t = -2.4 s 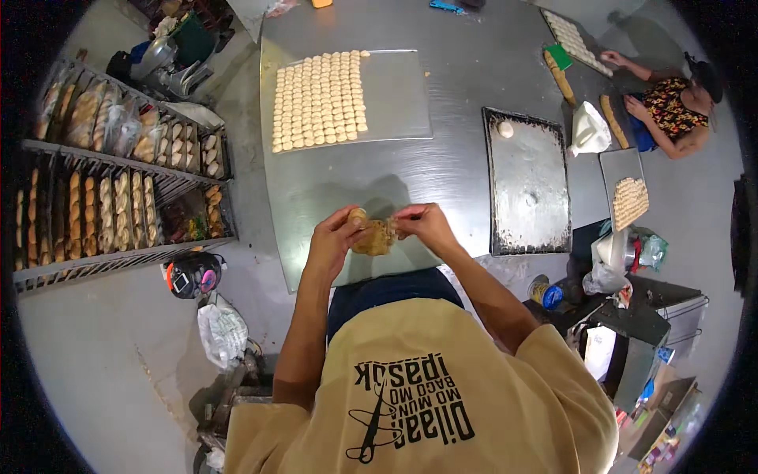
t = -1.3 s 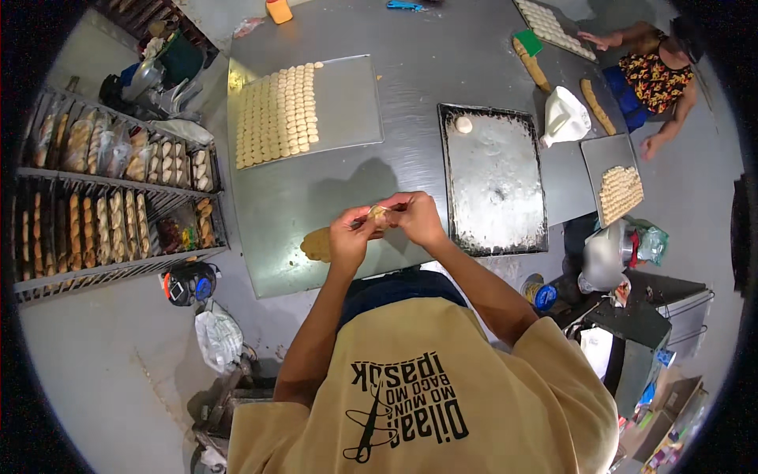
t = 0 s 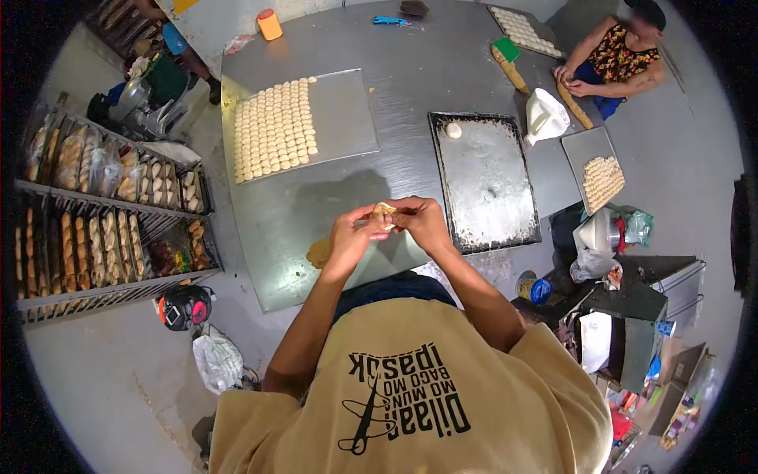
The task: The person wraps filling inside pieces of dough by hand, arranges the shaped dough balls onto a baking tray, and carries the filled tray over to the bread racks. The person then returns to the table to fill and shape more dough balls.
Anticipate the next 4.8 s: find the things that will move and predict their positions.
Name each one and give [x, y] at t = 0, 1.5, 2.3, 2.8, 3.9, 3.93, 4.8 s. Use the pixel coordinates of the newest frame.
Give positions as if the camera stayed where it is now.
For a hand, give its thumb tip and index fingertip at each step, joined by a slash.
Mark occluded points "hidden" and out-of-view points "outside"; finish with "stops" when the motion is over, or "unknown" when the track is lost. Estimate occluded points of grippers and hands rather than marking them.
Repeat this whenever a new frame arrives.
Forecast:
filled white dough ball: [384, 214] [384, 219] [388, 218] [394, 216] [392, 221] [392, 219] [397, 226]
left hand: [381, 217]/[383, 208] [378, 216]/[380, 215] [395, 222]/[391, 213] [389, 217]/[388, 211] [389, 237]/[392, 223] [387, 236]/[390, 222] [364, 217]/[364, 213]
right hand: [389, 216]/[387, 204] [381, 220]/[381, 211] [394, 215]/[392, 207] [400, 225]/[390, 195] [407, 229]/[397, 216] [404, 224]/[395, 210] [401, 235]/[397, 223]

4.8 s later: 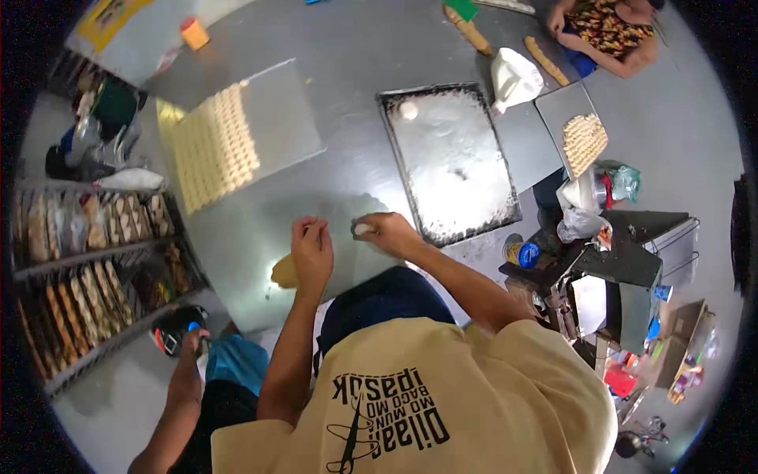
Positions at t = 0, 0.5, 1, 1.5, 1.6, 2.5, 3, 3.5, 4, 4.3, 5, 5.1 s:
filled white dough ball: [362, 229] [435, 106] [423, 105] [431, 106] stops
filled white dough ball: hidden hidden hidden [272, 159] [261, 162] [267, 252] [273, 291] [274, 305] [289, 306] [299, 294] [322, 265] [322, 259]
small ball of tan filling: hidden hidden hidden hidden hidden hidden hidden [303, 270] [340, 250] [331, 235] [371, 197] [357, 203]
left hand: [324, 228]/[323, 223] [406, 136]/[399, 124] [416, 119]/[405, 96] [337, 254]/[323, 243] [321, 271]/[308, 263] [253, 255]/[261, 243] [268, 289]/[270, 278] [275, 304]/[274, 296] [292, 306]/[293, 298] [302, 293]/[305, 288] [324, 265]/[324, 257] [321, 257]/[323, 249]
right hand: [368, 238]/[362, 225] [437, 119]/[442, 93] [423, 120]/[424, 94] [275, 160]/[270, 153] [267, 161]/[262, 153] [272, 253]/[267, 236] [309, 266]/[299, 252] [310, 289]/[301, 279] [339, 238]/[333, 238] [324, 219]/[324, 220] [368, 169]/[351, 177] [349, 176]/[334, 183]

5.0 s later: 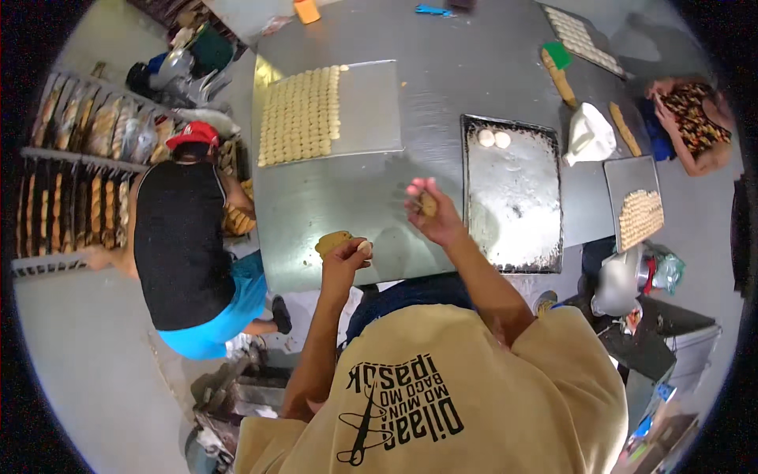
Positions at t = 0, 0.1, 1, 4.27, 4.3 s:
filled white dough ball: [365, 249] [367, 243] [344, 228] [405, 218] [406, 218]
small ball of tan filling: [428, 204] [414, 205] [371, 207] [406, 218] [407, 218]
left hand: [366, 249]/[368, 243] [367, 241]/[371, 235] [341, 226]/[347, 221] [393, 214]/[401, 210] [395, 216]/[403, 211]
right hand: [433, 178]/[416, 181] [414, 179]/[399, 181] [374, 216]/[366, 196] [409, 229]/[407, 202] [411, 229]/[407, 203]

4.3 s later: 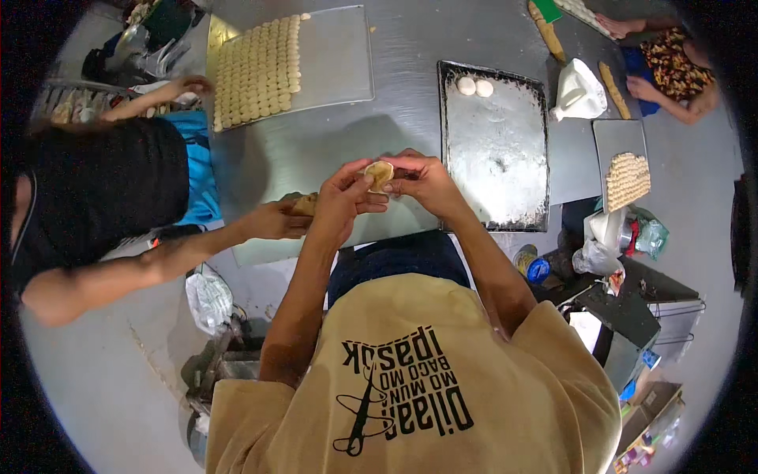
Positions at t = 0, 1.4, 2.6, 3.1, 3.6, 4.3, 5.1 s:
filled white dough ball: [378, 175] [369, 183] [377, 180] [377, 180] [449, 133] [501, 91] [501, 91]
green plastic dough scraper: [547, 9] [547, 9] [547, 9] [547, 9] [547, 9] [547, 9] outside
left hand: [365, 174]/[374, 167] [366, 185]/[366, 171] [351, 189]/[358, 176] [324, 231]/[327, 223] [363, 193]/[365, 189] [468, 108]/[467, 105] [437, 124]/[434, 115]
right hand: [384, 187]/[378, 158] [370, 181]/[369, 177] [373, 150]/[373, 137] [391, 138]/[404, 114] [448, 141]/[448, 127] [499, 102]/[507, 80] outside

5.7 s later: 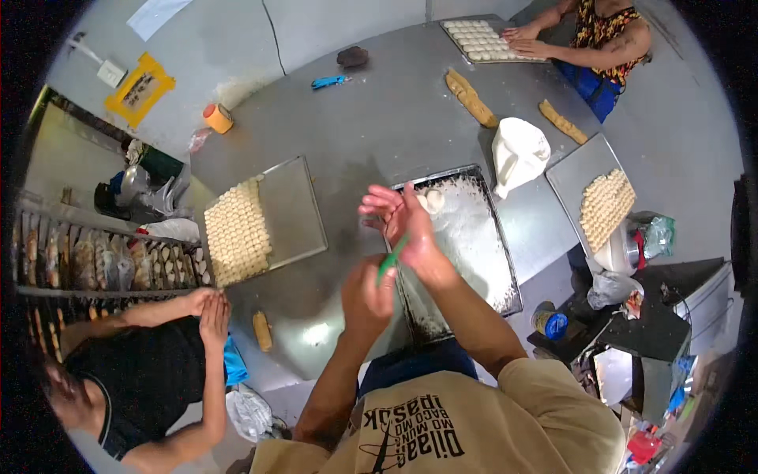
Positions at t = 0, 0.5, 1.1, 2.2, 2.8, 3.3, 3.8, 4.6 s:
green plastic dough scraper: [392, 257] [389, 326] [325, 317] [353, 193] [356, 184] stops
large chunk of tan filling: [482, 113] [482, 113] [482, 113] [482, 113] [442, 125] [446, 136] hidden hidden
left hand: [392, 270]/[383, 263] [383, 338]/[381, 328] [331, 318]/[328, 309] [353, 201]/[347, 199] [344, 217]/[336, 215] [339, 247]/[334, 244] [357, 254]/[353, 252] [315, 353]/[315, 348]
right hand: [413, 181]/[369, 189] [409, 270]/[347, 281] [363, 302]/[346, 284] [458, 113]/[458, 112] [441, 112]/[454, 118] [443, 141]/[454, 127] [420, 144]/[431, 134] [319, 337]/[307, 323]

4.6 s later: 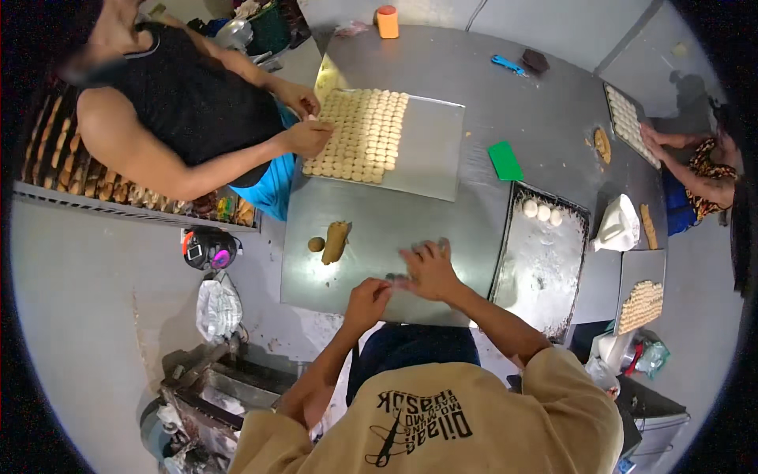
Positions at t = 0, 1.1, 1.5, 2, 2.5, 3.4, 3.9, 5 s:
white dough piece: hidden [423, 230] [436, 252] [426, 262] [425, 260] [437, 314] [476, 279] [478, 303]
small ball of tan filling: hidden hidden hidden [440, 264] [477, 283] [502, 308] [497, 284] [480, 301]
left hand: [390, 289]/[389, 283] [418, 231]/[426, 225] [435, 253]/[438, 245] [426, 260]/[425, 255] [427, 258]/[425, 254] [440, 313]/[441, 309] [471, 273]/[477, 272] [474, 301]/[472, 295]
right hand: [403, 275]/[401, 255] [443, 236]/[441, 222] [457, 262]/[456, 243] [435, 273]/[439, 255] [479, 259]/[476, 267] [521, 289]/[507, 301] [492, 294]/[501, 269] [482, 305]/[478, 290]

